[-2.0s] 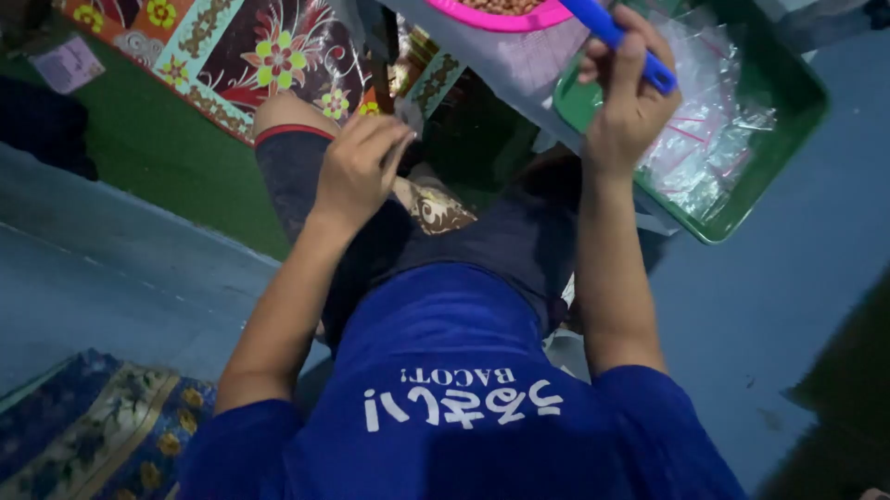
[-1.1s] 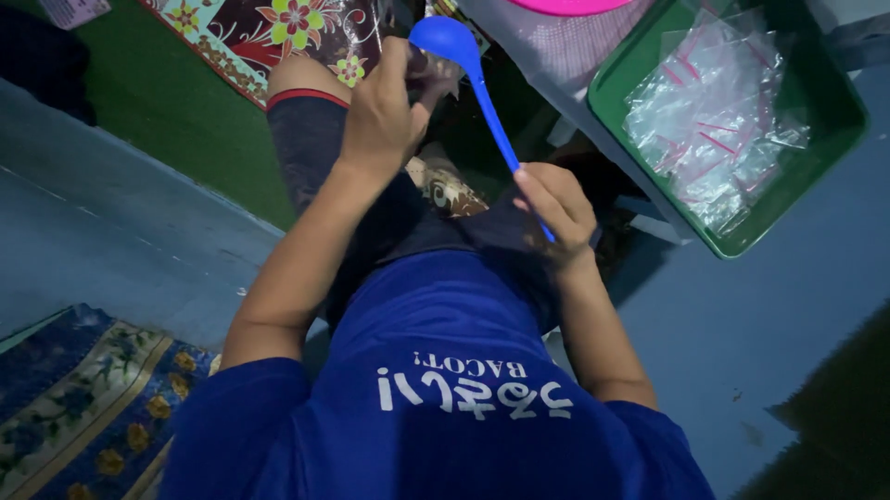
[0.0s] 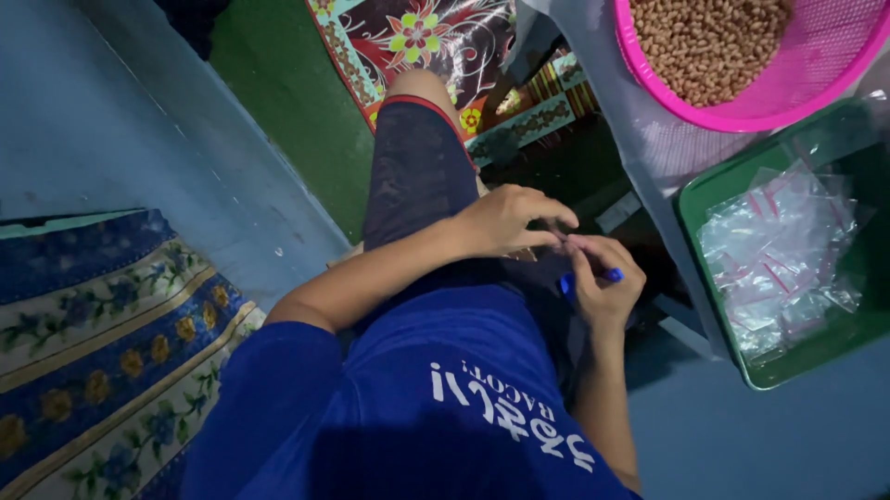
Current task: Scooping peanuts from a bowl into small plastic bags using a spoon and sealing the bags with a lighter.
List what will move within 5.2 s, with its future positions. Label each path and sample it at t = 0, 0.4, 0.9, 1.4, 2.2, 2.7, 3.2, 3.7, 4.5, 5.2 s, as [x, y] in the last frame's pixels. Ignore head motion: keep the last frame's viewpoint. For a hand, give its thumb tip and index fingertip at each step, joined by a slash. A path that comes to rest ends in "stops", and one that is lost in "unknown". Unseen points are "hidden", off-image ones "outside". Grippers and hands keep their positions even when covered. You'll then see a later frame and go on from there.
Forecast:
blue plastic spoon: [587, 281] [589, 273] [686, 305] outside [787, 352] [792, 294] [805, 281] [818, 325] [612, 364] [585, 325]
small clear zip bag: [553, 244] [547, 248] [807, 298] hidden hidden hidden hidden hidden hidden hidden
small clear zip bag: hidden hidden hidden hidden hidden hidden hidden [883, 240] [549, 297] [534, 271]
left hand: [564, 245]/[573, 228] [548, 244]/[546, 242] [560, 236]/[567, 219] [641, 404]/[636, 402] outside outside [515, 233]/[523, 224] [444, 212]/[408, 179] [537, 309]/[542, 305] [526, 290]/[528, 282]
right hand: [567, 245]/[569, 240] [557, 246]/[558, 243] [827, 286]/[800, 283] outside [763, 252]/[781, 254] [748, 191]/[776, 210] [796, 210]/[789, 217] [855, 252]/[875, 254] [550, 320]/[561, 318] [538, 292]/[543, 286]

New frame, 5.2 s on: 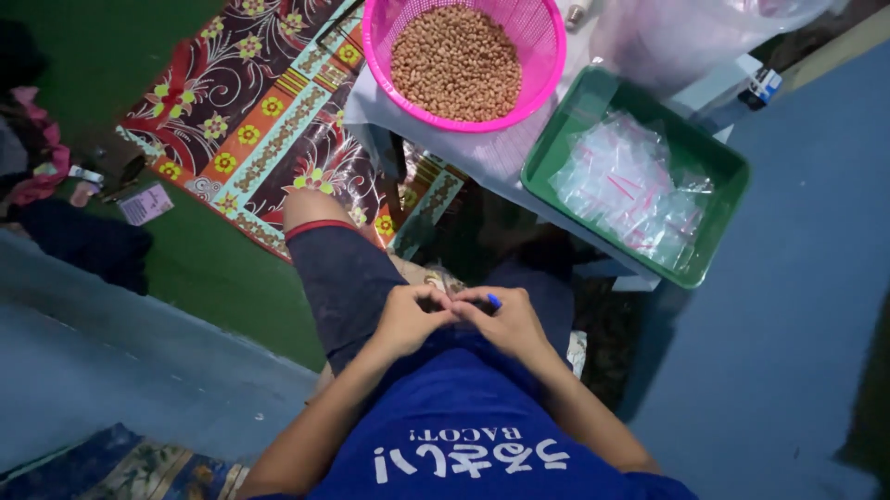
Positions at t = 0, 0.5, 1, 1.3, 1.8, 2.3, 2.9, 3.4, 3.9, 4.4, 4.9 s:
blue plastic spoon: [503, 308] [528, 292] [523, 236] [544, 99] [477, 91] [480, 95] [509, 115] [450, 191] [484, 204] [500, 253] [499, 256]
small clear zip bag: [448, 293] [459, 268] [429, 243] [427, 218] [420, 228] [428, 228] [415, 205] [416, 190] [416, 185] [449, 256] [452, 257]
left hand: [457, 313]/[455, 306] [444, 283]/[452, 280] [408, 251]/[414, 244] [414, 225]/[412, 219] [407, 235]/[405, 228] [415, 237]/[414, 229] [403, 214]/[397, 210] [405, 201]/[388, 193] [415, 193]/[413, 190] [454, 250]/[450, 246] [454, 250]/[456, 245]
right hand: [453, 303]/[455, 298] [463, 274]/[471, 278] [583, 178]/[546, 186] [595, 114]/[571, 105] [487, 106]/[486, 92] [498, 106]/[496, 94] [532, 127]/[524, 113] [484, 234]/[479, 218] [533, 268]/[513, 239] [458, 248]/[458, 245] [459, 248]/[458, 242]

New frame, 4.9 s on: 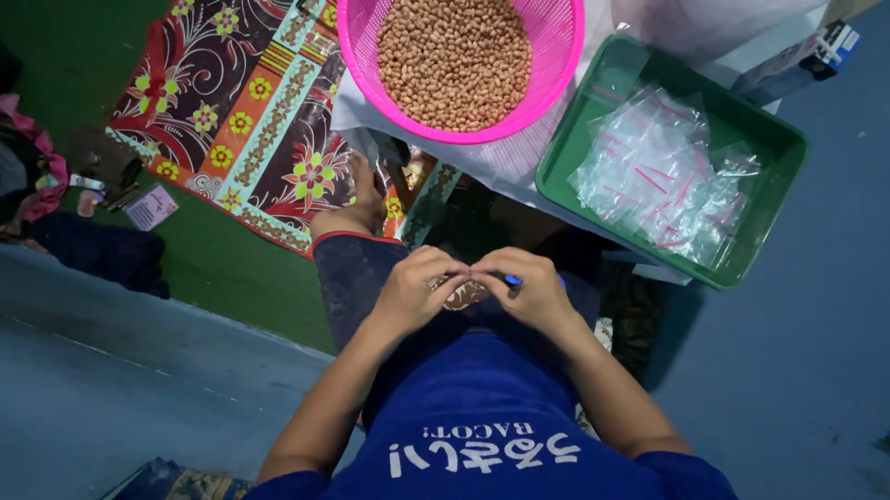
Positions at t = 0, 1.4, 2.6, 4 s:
blue plastic spoon: [517, 283] [718, 121] [684, 198] [564, 268]
left hand: [467, 276]/[469, 271] [379, 288]/[358, 267] [389, 316]/[346, 301] [489, 245]/[488, 223]
right hand: [472, 276]/[471, 270] [637, 59]/[648, 44] [604, 168]/[612, 152] [539, 217]/[545, 209]

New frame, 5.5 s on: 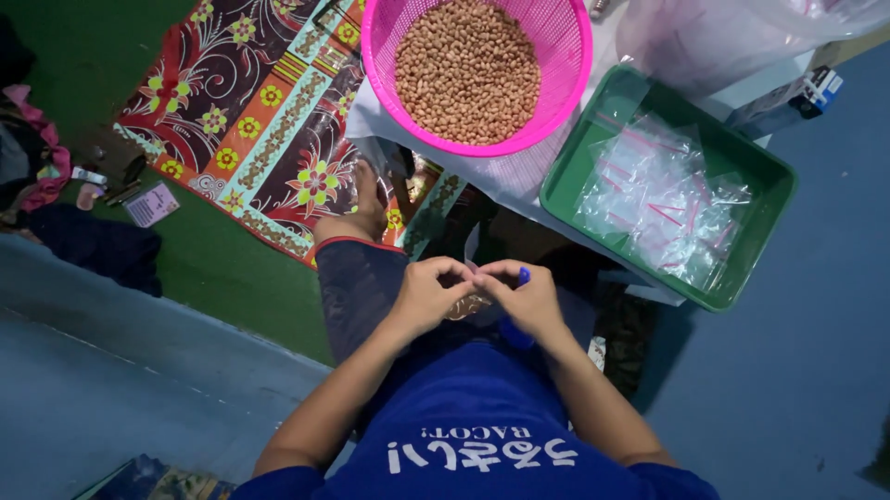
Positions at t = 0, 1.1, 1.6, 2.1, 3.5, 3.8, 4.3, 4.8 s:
blue plastic spoon: [519, 303] [548, 302] [568, 149] [489, 110] [465, 234] [505, 244] [519, 285] [524, 287]
small clear zip bag: [470, 282] [475, 292] [441, 236] [437, 235] [425, 202] [430, 195] [468, 291] [470, 291]
left hand: [476, 285]/[474, 278] [459, 298]/[459, 302] [429, 256]/[430, 249] [423, 255]/[422, 248] [424, 209]/[406, 204] [434, 213]/[428, 206] [469, 283]/[472, 274] [474, 279]/[474, 274]
right hand: [473, 278]/[477, 273] [488, 285]/[494, 283] [644, 176]/[612, 158] [502, 127]/[500, 109] [505, 291]/[496, 272] [562, 328]/[542, 290] [476, 280]/[475, 275] [481, 279]/[479, 275]

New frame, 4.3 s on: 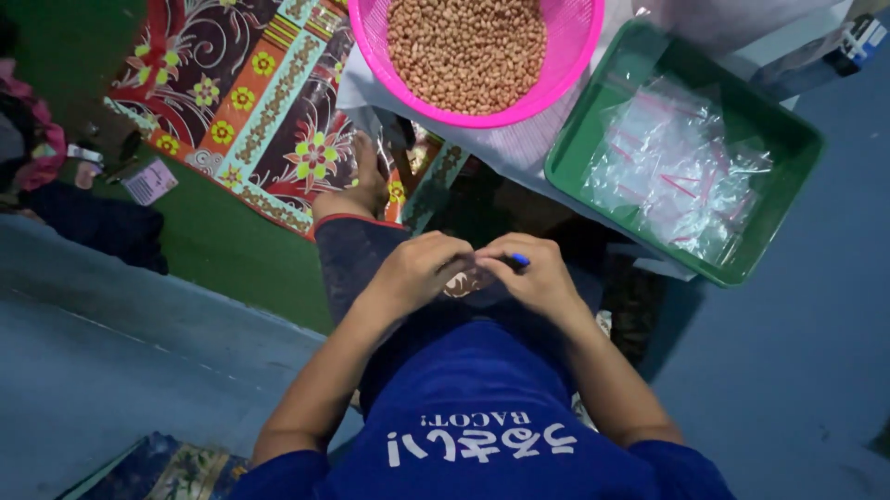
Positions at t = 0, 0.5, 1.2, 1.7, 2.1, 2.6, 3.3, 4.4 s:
blue plastic spoon: [523, 264] [528, 266] [665, 249] [687, 224] [702, 208] [693, 207] [722, 227] [535, 278]
small clear zip bag: [470, 271] [472, 271] [740, 203] hidden hidden hidden hidden hidden
small clear zip bag: hidden hidden hidden hidden hidden hidden [676, 161] [472, 251]
left hand: [471, 262]/[474, 253] [476, 258]/[476, 253] [466, 266]/[462, 253] [459, 329]/[447, 325] [455, 319]/[449, 318] [440, 290]/[443, 285] [468, 299]/[470, 277] [463, 261]/[457, 253]
right hand: [478, 259]/[477, 254] [483, 258]/[481, 254] [822, 233]/[757, 196] unknown

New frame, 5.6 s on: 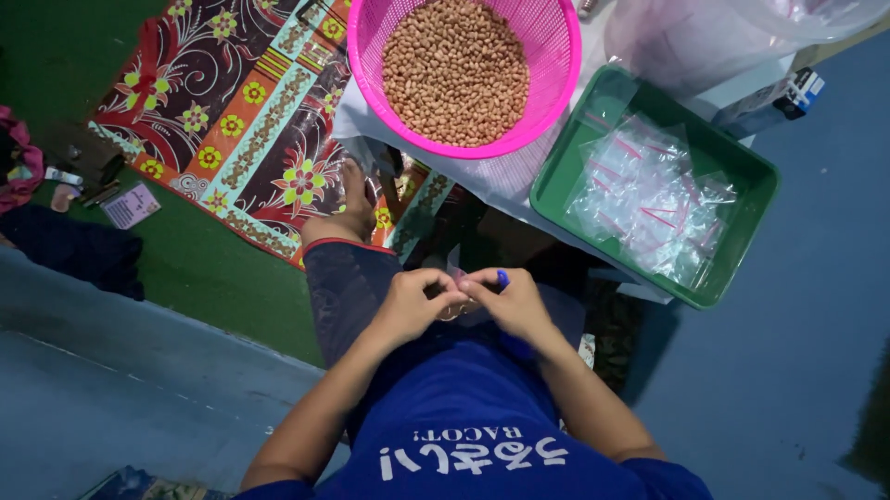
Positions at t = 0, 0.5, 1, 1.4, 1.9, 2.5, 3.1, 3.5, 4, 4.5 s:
blue plastic spoon: [510, 308] [531, 304] [538, 302] [590, 193] [528, 100] [489, 110] [514, 141] [461, 215] [519, 246] [509, 282]
small clear zip bag: [458, 282] [460, 297] [460, 302] [428, 259] [426, 263] [424, 260] [408, 227] [413, 201] [416, 206] [455, 293]
left hand: [460, 294]/[454, 292] [454, 297]/[455, 295] [440, 305]/[443, 305] [414, 272]/[412, 263] [413, 273]/[411, 267] [415, 273]/[413, 269] [403, 240]/[396, 238] [408, 209]/[388, 201] [421, 219]/[415, 214] [455, 283]/[453, 276]
right hand: [462, 286]/[460, 283] [470, 291]/[478, 294] [478, 288]/[480, 285] [676, 203]/[624, 187] [557, 119]/[550, 104] [513, 127]/[508, 112] [571, 170]/[557, 152] [500, 272]/[496, 253] [560, 317]/[548, 279] [462, 276]/[460, 273]

